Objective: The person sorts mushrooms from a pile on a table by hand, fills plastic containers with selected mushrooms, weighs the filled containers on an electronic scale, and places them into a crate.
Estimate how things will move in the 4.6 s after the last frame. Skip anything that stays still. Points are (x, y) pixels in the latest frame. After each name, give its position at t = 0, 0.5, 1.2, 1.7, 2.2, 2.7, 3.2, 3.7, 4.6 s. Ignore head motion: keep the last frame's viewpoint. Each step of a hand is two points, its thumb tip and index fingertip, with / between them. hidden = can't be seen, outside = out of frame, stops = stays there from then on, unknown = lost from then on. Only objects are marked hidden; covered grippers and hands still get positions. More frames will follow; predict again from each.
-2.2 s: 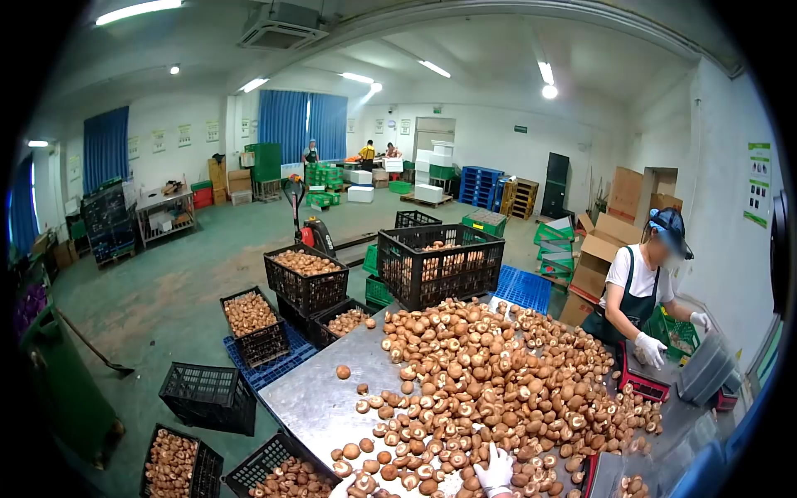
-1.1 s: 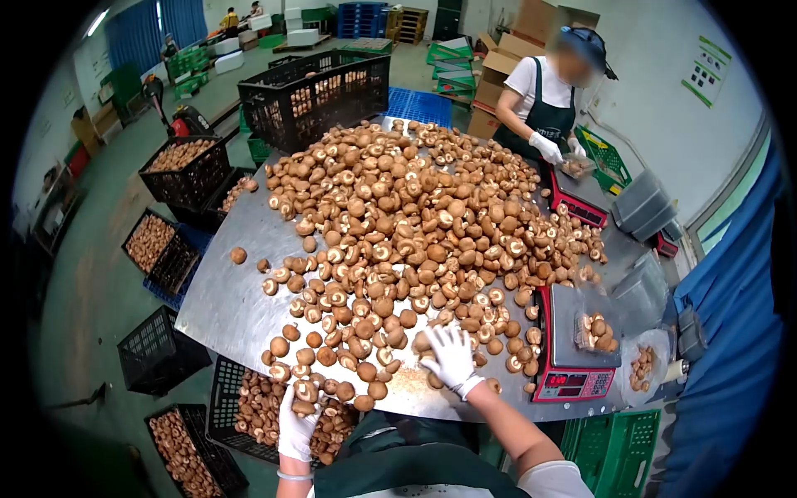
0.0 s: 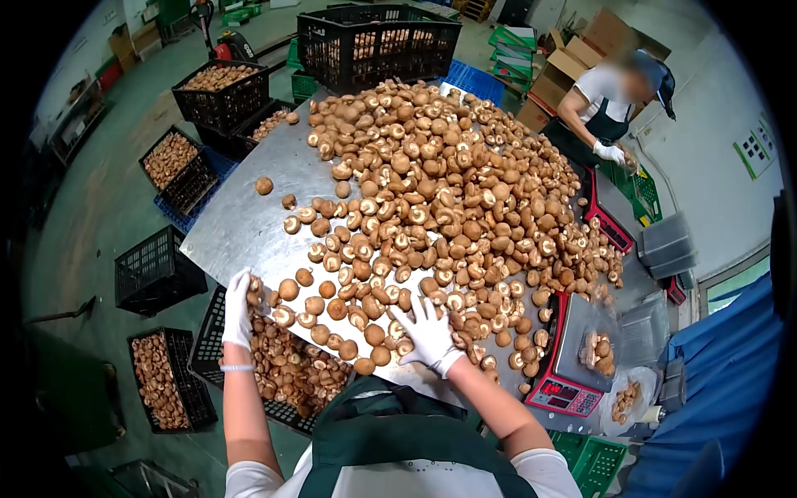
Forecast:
handful of brown mushrooms: (254, 293) hidden hidden hidden (289, 280) (296, 282) stops
left hand: (247, 275)/(252, 271) (307, 285)/(316, 282) (312, 235)/(322, 229) (269, 303)/(283, 306) (283, 262)/(290, 269) (293, 265)/(298, 267) stops
right hand: (404, 360)/(396, 306) (335, 364)/(314, 319) (355, 307)/(355, 250) (306, 366)/(282, 325) (441, 210)/(455, 191) (437, 220)/(449, 191) (441, 235)/(451, 210) (429, 255)/(447, 216) (404, 291)/(405, 260)

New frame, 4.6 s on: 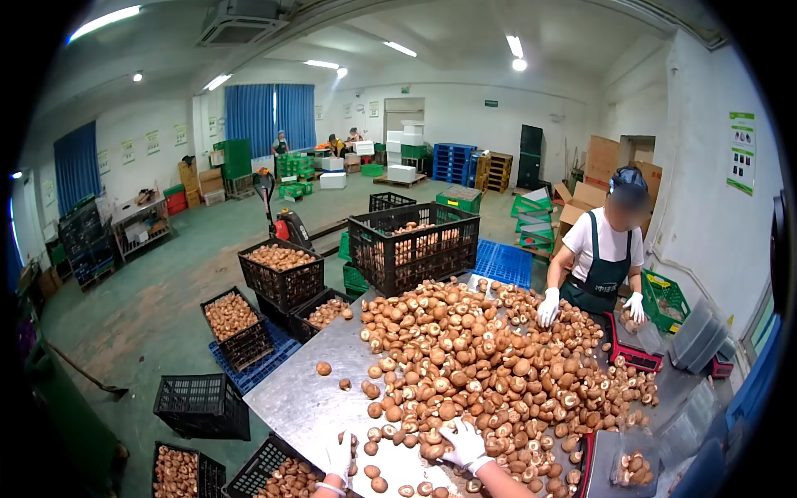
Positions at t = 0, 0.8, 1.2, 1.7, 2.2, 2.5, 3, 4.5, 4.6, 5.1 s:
handful of brown mushrooms: (350, 444) (351, 445) (350, 445) (372, 460) (406, 487) (400, 469) (397, 465) (399, 478) (404, 486) (525, 464)
left hand: (349, 432)/(352, 436) (348, 432)/(350, 430) (347, 433)/(350, 430) (360, 444)/(375, 448) (396, 473)/(413, 477) (406, 473)/(403, 457) (403, 470)/(400, 456) (401, 472)/(399, 459) (396, 465)/(397, 457) (431, 486)/(434, 461)
right hand: (440, 455)/(440, 431) (438, 464)/(441, 445) (439, 460)/(441, 439) (453, 454)/(456, 449) (415, 481)/(417, 469) (442, 444)/(448, 433) (440, 445)/(443, 434) (403, 461)/(389, 457) (405, 469)/(392, 462) (525, 456)/(526, 447)

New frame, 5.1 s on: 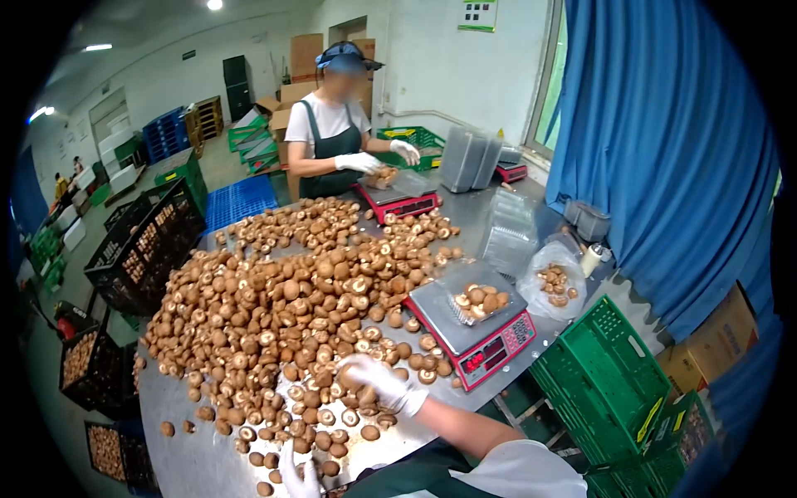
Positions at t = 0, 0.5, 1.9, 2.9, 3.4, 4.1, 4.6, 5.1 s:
handful of brown mushrooms: (357, 380) (482, 296) hidden hidden hidden hidden hidden hidden
left hand: (310, 459)/(288, 439) (295, 460)/(281, 447) (201, 371)/(207, 371) (231, 388)/(233, 383) (206, 373)/(201, 367) (262, 353)/(267, 356) (219, 393)/(220, 387) (312, 449)/(289, 445)
right hand: (349, 375)/(345, 365) (478, 278)/(487, 265) (340, 291)/(346, 287) (289, 361)/(275, 342) (319, 246)/(317, 248) (282, 319)/(283, 325) (275, 326)/(274, 322) (284, 417)/(280, 412)

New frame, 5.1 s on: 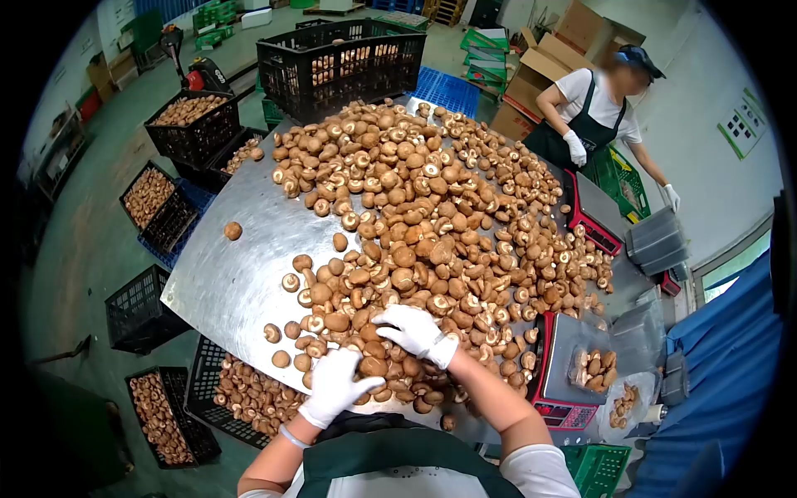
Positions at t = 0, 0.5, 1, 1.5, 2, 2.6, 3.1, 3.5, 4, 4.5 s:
large brown mushroom: hidden hidden hidden hidden (419, 303) (411, 320) (404, 326) (436, 340) (524, 400) hidden
brown mushroom with pale underside: hidden hidden hidden hidden hidden hidden (314, 296) (385, 339) (527, 362) (582, 375)
left hand: (377, 378)/(360, 357) (271, 377)/(260, 365) (264, 375)/(245, 359) (282, 351)/(270, 337) (315, 300)/(315, 284) (314, 298)/(312, 278) (292, 290)/(321, 276) (355, 322)/(396, 318) (522, 352)/(532, 348) (583, 379)/(581, 366)
right hand: (380, 329)/(378, 320) (413, 351)/(418, 324) (371, 383)/(369, 348) (330, 314)/(330, 294) (427, 281)/(406, 282) (413, 290)/(391, 293) (432, 299)/(391, 296) (477, 316)/(443, 301) (542, 385)/(527, 372) (585, 377)/(599, 356)

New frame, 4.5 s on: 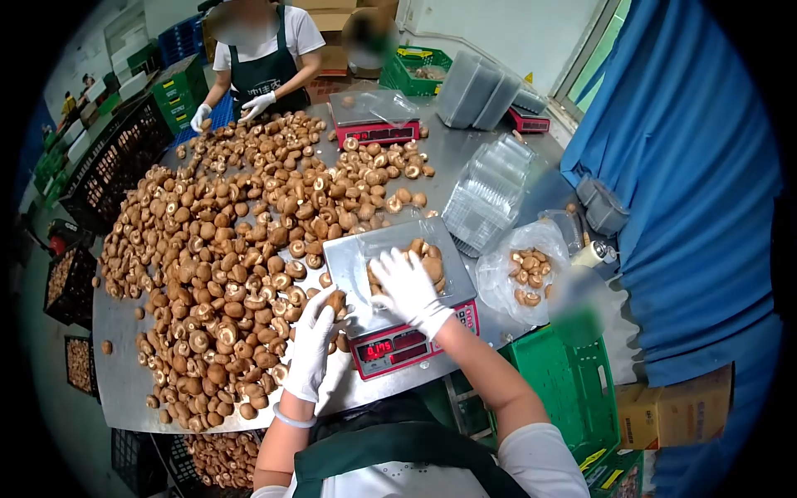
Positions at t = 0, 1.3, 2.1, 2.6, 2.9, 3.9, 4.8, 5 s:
clear plastic clamshell container: (408, 269) (406, 273) (431, 272) (569, 365) (561, 339) hidden hidden hidden
clear plastic clamshell container: hidden hidden hidden hidden hidden (486, 203) (390, 273) (390, 273)
brown mushroom with pale underside: (334, 303) (360, 343) (378, 349) (389, 352) (378, 360) (274, 328) (371, 292) (372, 294)
left hand: (328, 309)/(332, 291) (359, 315)/(364, 307) (403, 309)/(400, 300) (426, 329)/(425, 324) (405, 331)/(411, 329) (245, 333)/(258, 308) (254, 397)/(246, 377) (204, 418)/(193, 397)
right hand: (378, 295)/(378, 261) (430, 214)/(435, 205) (477, 291)/(470, 295) (587, 367)/(587, 372) (584, 305)/(583, 303) (506, 213)/(509, 224) (355, 312)/(357, 297) (255, 349)/(253, 334)

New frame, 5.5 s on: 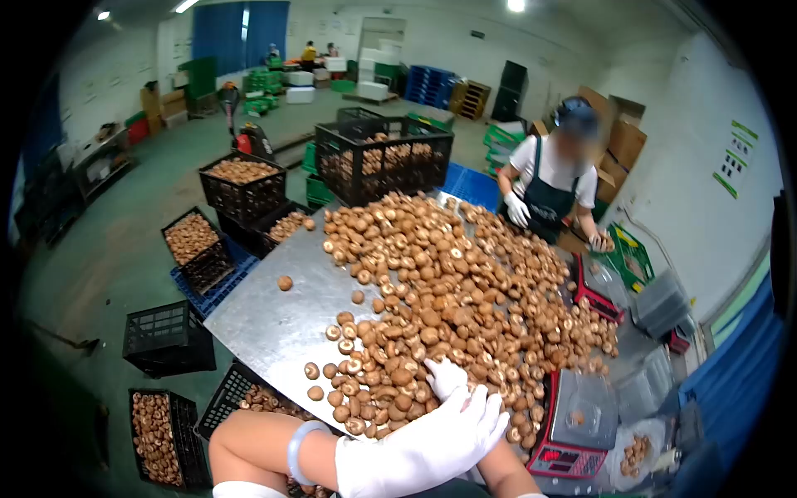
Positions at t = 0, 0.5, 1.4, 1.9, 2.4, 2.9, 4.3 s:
round brown mushroom: hidden hidden hidden hidden hidden (338, 313) (341, 352)
large brown mushroom: hidden hidden hidden hidden hidden (368, 314) (364, 376)
left hand: (474, 437)/(501, 404) (473, 456)/(501, 431) (357, 380)/(365, 378) (321, 395)/(324, 392) (286, 321)/(288, 316) (339, 317)/(341, 307) (325, 345)/(348, 352)
right hand: (426, 378)/(427, 361) (369, 439)/(364, 414) (413, 341)/(416, 322) (387, 298)/(390, 293) (354, 324)/(356, 317) (371, 308)/(368, 303) (372, 369)/(362, 359)

